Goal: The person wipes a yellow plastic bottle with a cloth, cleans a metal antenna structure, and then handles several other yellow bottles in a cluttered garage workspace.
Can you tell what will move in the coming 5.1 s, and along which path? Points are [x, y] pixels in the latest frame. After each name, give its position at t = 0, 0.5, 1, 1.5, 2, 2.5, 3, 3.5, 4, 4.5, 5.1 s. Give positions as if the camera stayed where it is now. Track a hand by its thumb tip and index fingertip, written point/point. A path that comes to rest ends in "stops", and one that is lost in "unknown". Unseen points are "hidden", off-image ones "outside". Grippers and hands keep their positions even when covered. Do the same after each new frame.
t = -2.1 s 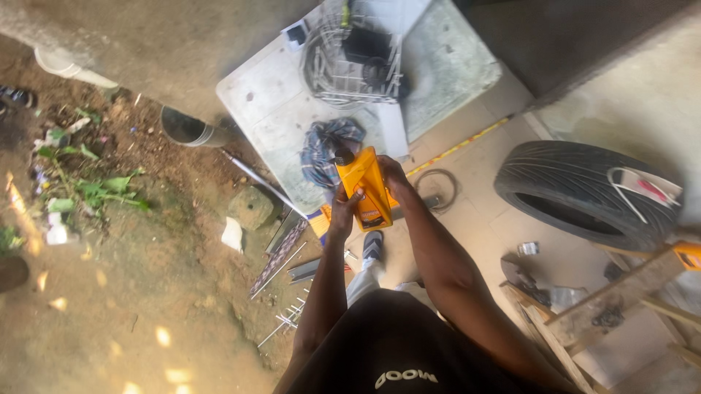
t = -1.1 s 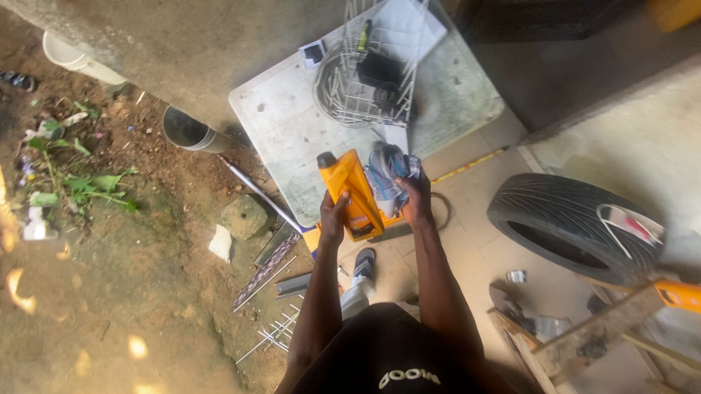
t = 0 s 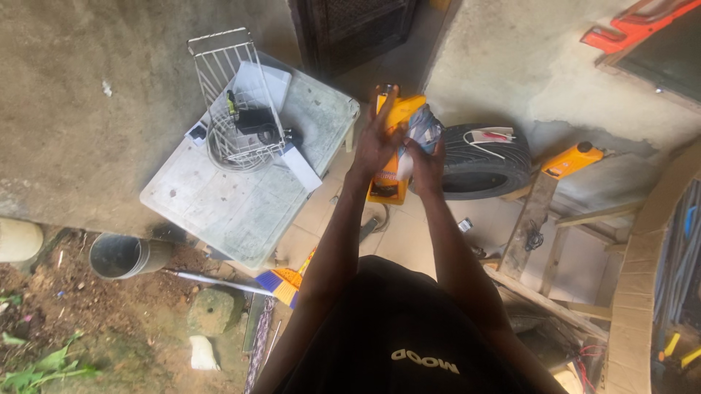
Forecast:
yellow plastic oil bottle: [392, 148] [401, 144] [411, 156] [405, 143] [416, 141] [419, 113] [407, 108] [436, 162] [436, 171] [440, 173] [450, 162]
blue patterned cloth: [422, 131] [426, 107] [440, 109] [451, 148] [439, 144] [435, 189] [410, 198] [476, 118] [512, 106] [492, 121] [521, 125]
left hand: [405, 127]/[389, 90] [402, 110]/[393, 78] [409, 117]/[399, 90] [401, 110]/[393, 83] [415, 109]/[406, 81] [400, 86]/[380, 60] [387, 87]/[361, 65] [439, 133]/[426, 97] [450, 154]/[431, 105] [462, 161]/[448, 109] [463, 138]/[449, 105]
right hand: [407, 142]/[427, 123] [407, 127]/[412, 119] [424, 121]/[432, 107] [439, 162]/[447, 139] [426, 158]/[432, 139] [468, 176]/[457, 162] [416, 191]/[425, 174] [443, 128]/[466, 113] [509, 82]/[518, 72] [460, 137]/[479, 118] [510, 134]/[532, 126]

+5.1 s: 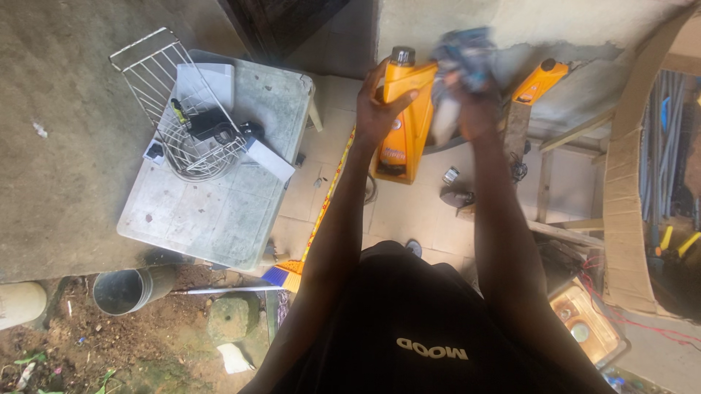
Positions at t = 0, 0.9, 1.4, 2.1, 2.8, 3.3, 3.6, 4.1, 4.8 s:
yellow plastic oil bottle: [404, 120] [402, 70] [403, 65] [394, 70] [369, 51] [409, 97] [401, 117] [354, 123] [303, 123]
blue patterned cloth: [462, 63] [406, 159] [433, 120] [425, 95] [395, 144] [392, 125] [389, 112] [384, 87] [353, 182]
left hand: [410, 92]/[387, 60] [391, 39]/[360, 21] [405, 85]/[398, 58] [400, 98]/[398, 79] [394, 90]/[381, 74] [387, 125]/[401, 115] [377, 144]/[394, 132] [356, 137]/[356, 128] [314, 139]/[312, 129]
right hand: [457, 75]/[479, 59] [432, 135]/[420, 117] [411, 136]/[443, 108] [424, 83]/[427, 71] [425, 116]/[409, 112] [435, 81]/[418, 74] [426, 82]/[417, 72] [385, 86]/[388, 68] [340, 136]/[331, 140]

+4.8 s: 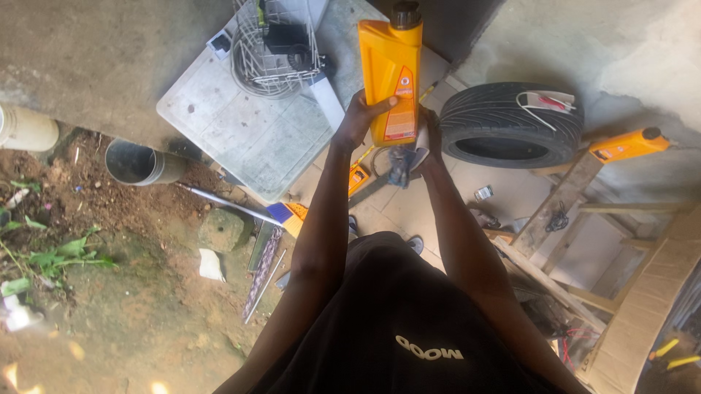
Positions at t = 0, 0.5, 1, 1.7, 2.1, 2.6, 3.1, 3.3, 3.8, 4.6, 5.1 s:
yellow plastic oil bottle: [392, 79] [306, 122] [253, 144] [459, 118] [568, 150] [672, 171] [688, 188] [685, 178] [665, 158] [646, 152] [638, 152]
blue patterned cloth: [407, 160] hidden hidden [295, 144] stops
left hand: [396, 100]/[397, 88] [318, 139]/[322, 129] [272, 151]/[276, 144] [447, 128]/[447, 117] [543, 162]/[547, 148] [607, 179]/[615, 161] [613, 193]/[634, 169] [618, 190]/[629, 168] [614, 176]/[624, 153] [600, 162]/[613, 142] [591, 162]/[602, 144]
right hand: [418, 108]/[406, 108] [332, 120]/[323, 117] [288, 104]/[278, 114] [465, 122]/[474, 101] [562, 156]/[572, 140] [592, 161]/[658, 181] [666, 192]/[674, 178] [663, 185]/[674, 175] [635, 173]/[647, 173] [621, 163]/[623, 162] [616, 163]/[620, 161]

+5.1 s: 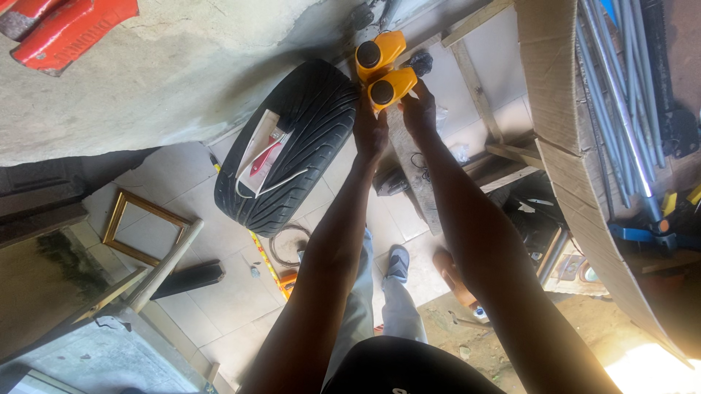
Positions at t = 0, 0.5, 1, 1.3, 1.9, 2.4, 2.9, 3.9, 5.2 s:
yellow plastic oil bottle: [391, 89] [387, 84] [388, 83] [387, 81] [408, 79] [408, 79] [408, 79] [408, 79] hidden
left hand: [383, 110]/[364, 87] [379, 104]/[361, 83] [378, 103]/[361, 83] [379, 103]/[361, 82] [387, 166]/[372, 150] [379, 265]/[378, 272] [373, 311]/[368, 310] [288, 376]/[280, 367] outside
right hand: [400, 89]/[403, 73] [398, 86]/[403, 68] [399, 85]/[400, 70] [400, 83]/[402, 67] [412, 137]/[420, 118] [416, 263]/[413, 251] [386, 289]/[381, 277] [297, 364]/[292, 348] outside

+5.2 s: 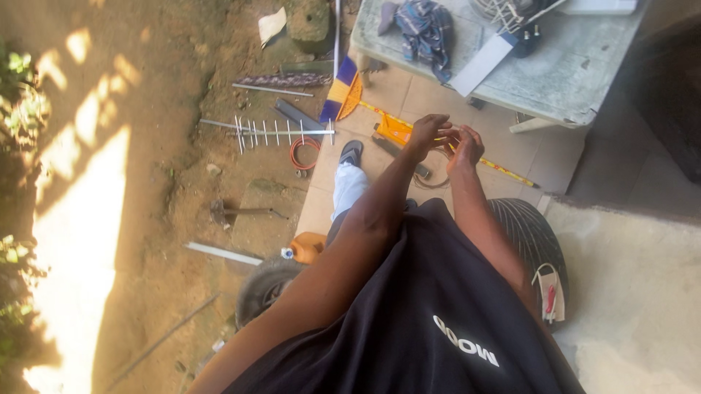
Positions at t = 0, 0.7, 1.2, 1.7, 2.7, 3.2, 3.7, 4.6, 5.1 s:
metal TV antenna: [278, 132] [278, 132] [278, 132] [278, 132] [254, 149] [275, 155] [254, 162] [249, 177] [237, 150]
left hand: [445, 114]/[449, 115] [399, 129]/[403, 127] [363, 107]/[368, 107] [325, 129]/[330, 129] [287, 168]/[293, 167] [300, 173]/[305, 172] [292, 191]/[296, 190] [280, 202]/[283, 199] [271, 173]/[259, 159]
right hand: [464, 128]/[465, 125] [421, 133]/[421, 131] [383, 108]/[383, 107] [347, 130]/[348, 128] [305, 158]/[307, 160] [313, 166]/[315, 159] [290, 178]/[296, 179] [280, 215]/[283, 211] [258, 168]/[261, 172]

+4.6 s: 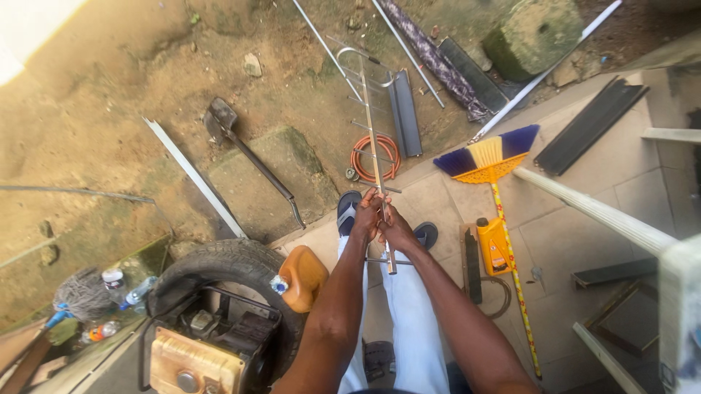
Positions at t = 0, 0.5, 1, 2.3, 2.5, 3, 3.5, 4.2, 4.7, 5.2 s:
metal TV antenna: [372, 142] [459, 159] [626, 228] outside outside outside outside outside outside outside
left hand: [382, 196]/[381, 188] [442, 197]/[438, 162] [585, 217]/[603, 196] outside outside outside outside outside outside outside
right hand: [381, 222]/[381, 213] [466, 211]/[458, 213] [624, 226]/[593, 240] outside outside outside outside outside outside outside

